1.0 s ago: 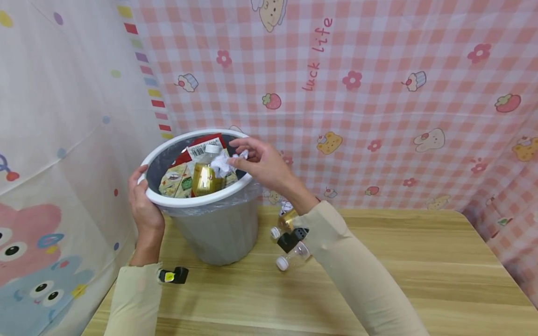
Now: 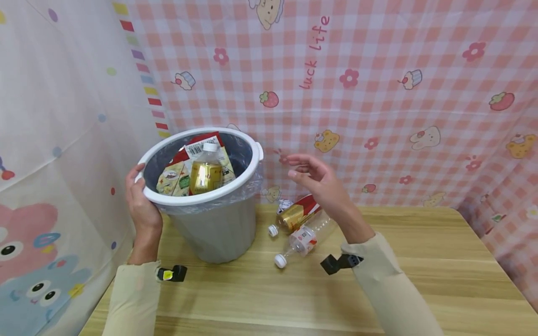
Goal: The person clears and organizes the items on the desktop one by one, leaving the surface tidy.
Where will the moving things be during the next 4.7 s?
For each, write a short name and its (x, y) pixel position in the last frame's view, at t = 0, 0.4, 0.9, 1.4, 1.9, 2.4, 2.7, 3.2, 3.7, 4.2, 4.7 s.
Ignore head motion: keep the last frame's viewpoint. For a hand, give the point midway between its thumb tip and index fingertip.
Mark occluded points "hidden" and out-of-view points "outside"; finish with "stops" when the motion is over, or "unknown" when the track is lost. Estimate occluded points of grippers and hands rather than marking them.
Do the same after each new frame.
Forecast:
clear plastic bottle with red and white label: (306, 238) (306, 238) (306, 238) (306, 238) (306, 238) (306, 238) (306, 238) (306, 238) (312, 239) (310, 243) (310, 248)
right hand: (286, 166) (306, 177) (319, 184) (332, 194) (335, 205) (328, 208) (326, 208) (324, 211) (323, 213) (319, 217) (322, 219)

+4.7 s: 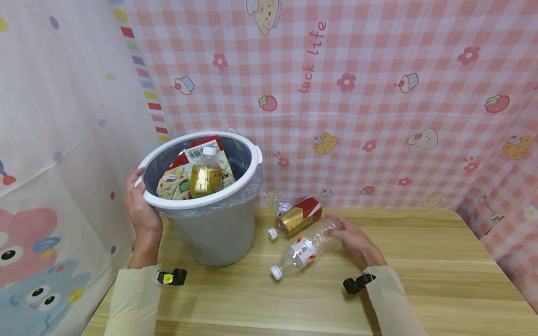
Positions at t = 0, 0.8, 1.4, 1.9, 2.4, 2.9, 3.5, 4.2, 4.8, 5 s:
clear plastic bottle with red and white label: (307, 249) (311, 246) (308, 244) (310, 232) (312, 220) (314, 201) (309, 163) (281, 139) (269, 134) (267, 136)
right hand: (321, 222) (326, 218) (324, 217) (328, 205) (335, 191) (343, 173) (347, 144) (321, 120) (306, 108) (303, 106)

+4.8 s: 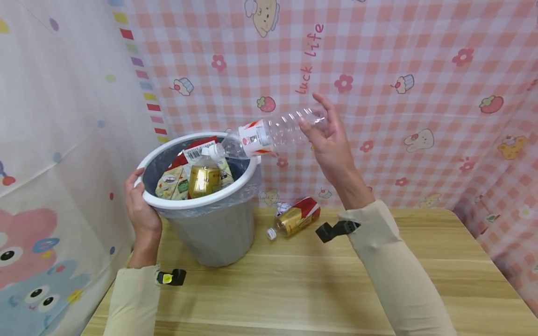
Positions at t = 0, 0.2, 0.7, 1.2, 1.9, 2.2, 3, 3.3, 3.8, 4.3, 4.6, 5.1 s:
clear plastic bottle with red and white label: (267, 134) (266, 136) (258, 138) (245, 147) (233, 157) (228, 161) (226, 165) stops
right hand: (304, 109) (301, 107) (280, 106) (259, 114) (239, 133) (234, 143) (231, 150) (236, 153) (236, 156) (236, 153) (236, 151) (244, 147)

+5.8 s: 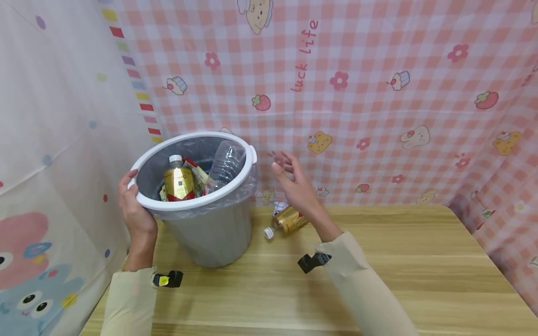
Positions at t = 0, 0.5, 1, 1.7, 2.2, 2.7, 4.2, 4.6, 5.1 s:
right hand: (275, 157) (297, 163) (308, 172) (313, 185) (310, 195) (310, 197) (304, 203) (304, 204) (301, 206)

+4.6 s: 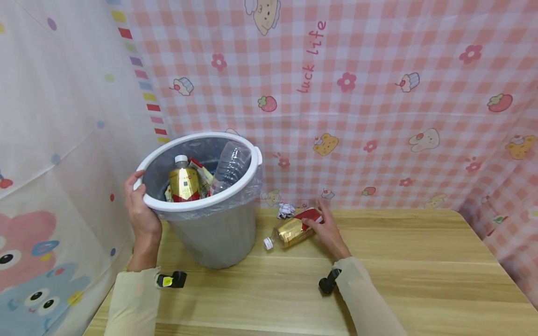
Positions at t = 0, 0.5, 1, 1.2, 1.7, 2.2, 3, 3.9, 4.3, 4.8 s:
plastic bottle with gold and red label: (297, 229) (298, 232) (297, 231) (299, 228) (298, 227) (302, 213) (313, 189) (306, 164) (286, 156) (264, 155)
right hand: (308, 206) (306, 208) (305, 210) (306, 210) (305, 206) (313, 194) (328, 171) (327, 144) (309, 134) (287, 132)

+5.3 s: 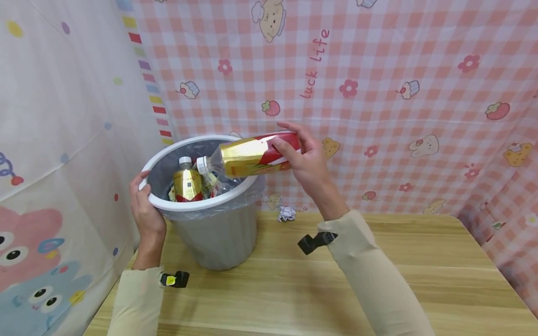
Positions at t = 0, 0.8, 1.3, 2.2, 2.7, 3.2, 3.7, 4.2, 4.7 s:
plastic bottle with gold and red label: (253, 156) (224, 164) (212, 172) (204, 182) (202, 186) stops
right hand: (274, 133) (242, 141) (226, 149) (214, 157) (213, 162) (214, 166) (215, 168) (215, 165) (216, 163)

